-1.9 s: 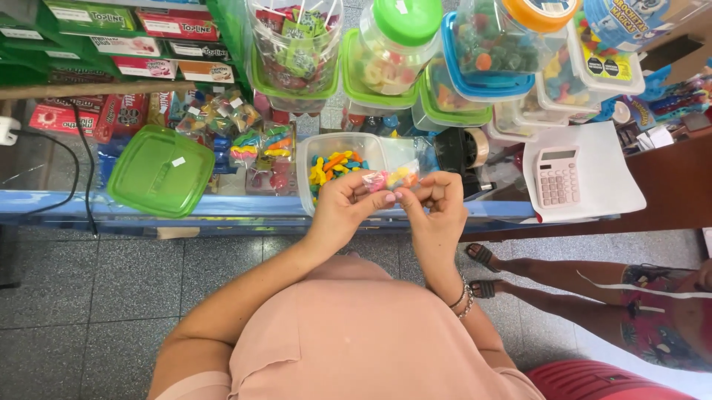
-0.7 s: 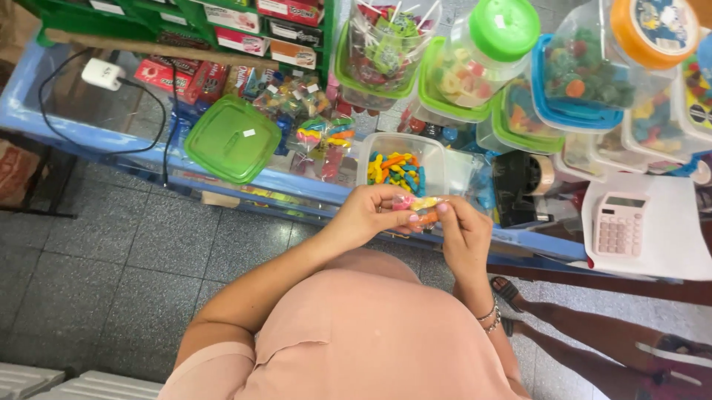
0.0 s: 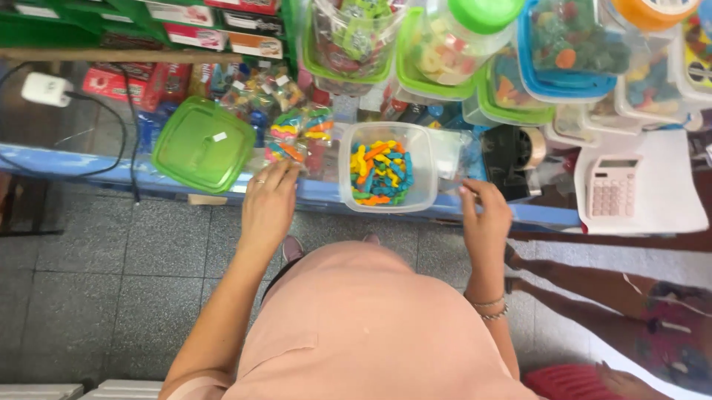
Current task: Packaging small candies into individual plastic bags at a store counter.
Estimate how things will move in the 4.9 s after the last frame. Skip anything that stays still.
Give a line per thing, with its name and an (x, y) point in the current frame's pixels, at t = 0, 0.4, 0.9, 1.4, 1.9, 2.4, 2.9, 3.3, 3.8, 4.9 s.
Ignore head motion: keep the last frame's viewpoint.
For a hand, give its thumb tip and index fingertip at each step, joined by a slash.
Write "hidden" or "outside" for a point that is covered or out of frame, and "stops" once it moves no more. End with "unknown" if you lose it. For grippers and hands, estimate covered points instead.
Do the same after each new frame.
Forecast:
small clear plastic bag: hidden hidden (476, 169) (435, 199) (426, 206) (415, 216) (422, 203) (422, 207) (411, 199) (412, 205)
left hand: (293, 184)/(299, 167) (306, 172)/(321, 156) (338, 174)/(342, 147) (427, 192)/(434, 190) (418, 206)/(425, 183) (403, 200)/(398, 207) (401, 193)/(410, 187) (412, 197)/(417, 185) (409, 200)/(405, 179) (400, 202)/(400, 199)
right hand: (465, 188)/(464, 182) (449, 156)/(454, 143) (486, 167)/(487, 159) (452, 208)/(460, 167) (443, 198)/(446, 184) (441, 197)/(429, 209) (447, 192)/(434, 193) (448, 197)/(436, 213) (425, 203)/(424, 197) (434, 200)/(429, 201)

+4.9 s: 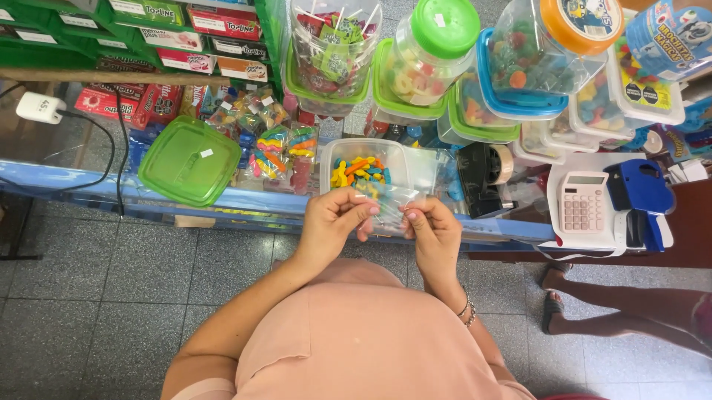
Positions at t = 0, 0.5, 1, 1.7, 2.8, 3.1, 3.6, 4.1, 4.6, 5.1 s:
small clear plastic bag: (388, 211) (386, 219) (385, 209) (369, 220) (383, 219) (380, 214) (377, 219) (365, 205) (348, 226) (310, 240)
left hand: (376, 207)/(377, 205) (376, 208)/(376, 208) (371, 198)/(378, 191) (368, 198)/(365, 199) (371, 206)/(370, 204) (373, 200)/(379, 189) (369, 199)/(368, 198) (356, 187)/(362, 182) (345, 215)/(348, 212) (312, 218)/(316, 216)
right hand: (410, 207)/(405, 208) (409, 206)/(403, 213) (405, 201)/(401, 198) (386, 208)/(384, 198) (402, 203)/(396, 222) (398, 203)/(391, 200) (394, 206)/(387, 203) (380, 210)/(370, 205) (357, 219)/(359, 214) (336, 231)/(333, 227)

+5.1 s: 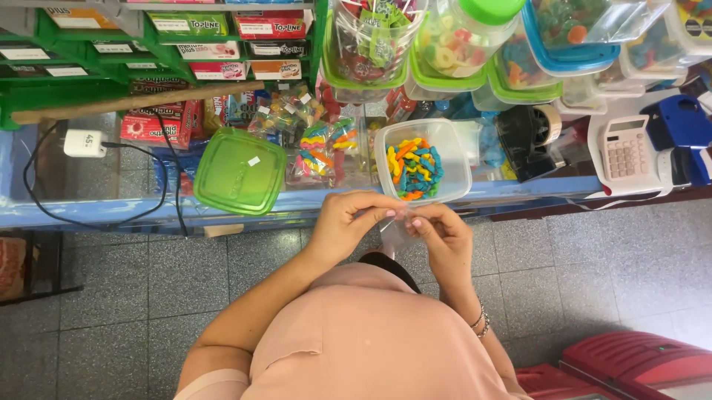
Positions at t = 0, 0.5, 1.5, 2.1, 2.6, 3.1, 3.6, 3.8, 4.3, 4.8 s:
small clear plastic bag: (394, 231) (403, 220) (510, 184) (475, 240) (496, 278) (475, 315) (492, 347) (492, 359) (474, 329) (430, 237)
left hand: (397, 209)/(403, 206) (401, 204)/(404, 189) (502, 187)/(512, 171) (495, 215)/(484, 222) (489, 246)/(469, 260) (463, 330)/(469, 346) (462, 344)/(477, 365) (466, 341)/(483, 373) (462, 303)/(470, 310) (455, 226)/(467, 211)
right hand: (413, 217)/(409, 214) (419, 208)/(419, 201) (508, 172)/(516, 169) (498, 219)/(496, 220) (518, 251)/(511, 256) (487, 297)/(469, 290) (511, 325)/(493, 341) (540, 332)/(516, 355) (511, 297)/(495, 314) (469, 218)/(453, 223)

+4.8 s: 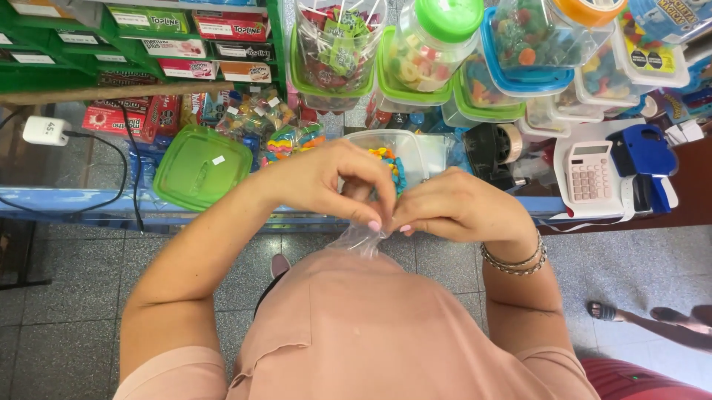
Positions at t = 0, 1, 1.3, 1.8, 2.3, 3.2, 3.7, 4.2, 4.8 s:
small clear plastic bag: (360, 240) (339, 158) (319, 155) (320, 166) (363, 174) (323, 166) (323, 170) (320, 169) (314, 171)
yellow and blue gummy candies: hidden hidden hidden (391, 154) (379, 155) (324, 162) (323, 167) (319, 166) (312, 168)
left hand: (384, 230)/(397, 216) (354, 172)/(360, 105) (335, 168)/(332, 106) (338, 172)/(329, 114) (375, 184)/(384, 131) (338, 175)/(332, 122) (339, 182)/(333, 125) (335, 182)/(329, 124) (329, 183)/(323, 126)
right hand: (400, 223)/(384, 228) (411, 158)/(403, 145) (383, 169)/(382, 167) (400, 157)/(397, 151) (385, 153)/(391, 144) (368, 161)/(372, 161) (383, 172)/(380, 170) (395, 171)/(391, 167) (354, 192)/(346, 180)

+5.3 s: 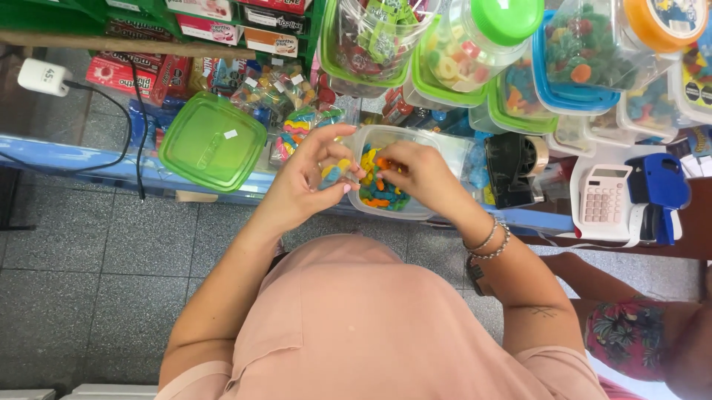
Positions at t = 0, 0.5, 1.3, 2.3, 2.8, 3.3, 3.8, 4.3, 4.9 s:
small clear plastic bag: (335, 173) (383, 179) (386, 187) (417, 163) (424, 162) (416, 165) (407, 170) (411, 176) (414, 180)
yellow and blue gummy candies: (335, 170) (376, 182) hidden (421, 175) (432, 169) hidden hidden hidden (419, 189)
orange and green gummy candies: (383, 164) (414, 167) (384, 188) (411, 154) (419, 161) (411, 163) (409, 167) (408, 171) (406, 175)
left hand: (350, 189)/(353, 130) (380, 200)/(404, 144) (391, 202)/(418, 162) (412, 176)/(420, 133) (421, 176)/(426, 141) (411, 155)/(424, 146) (410, 160)/(423, 154) (415, 177)/(416, 166) (407, 160)/(412, 151)
right hand: (382, 174)/(378, 158) (412, 171)/(405, 152) (405, 186)/(413, 183) (428, 182)/(433, 137) (447, 153)/(443, 144) (440, 160)/(437, 148) (433, 164)/(429, 158) (434, 167)/(429, 166) (442, 163)/(438, 152)

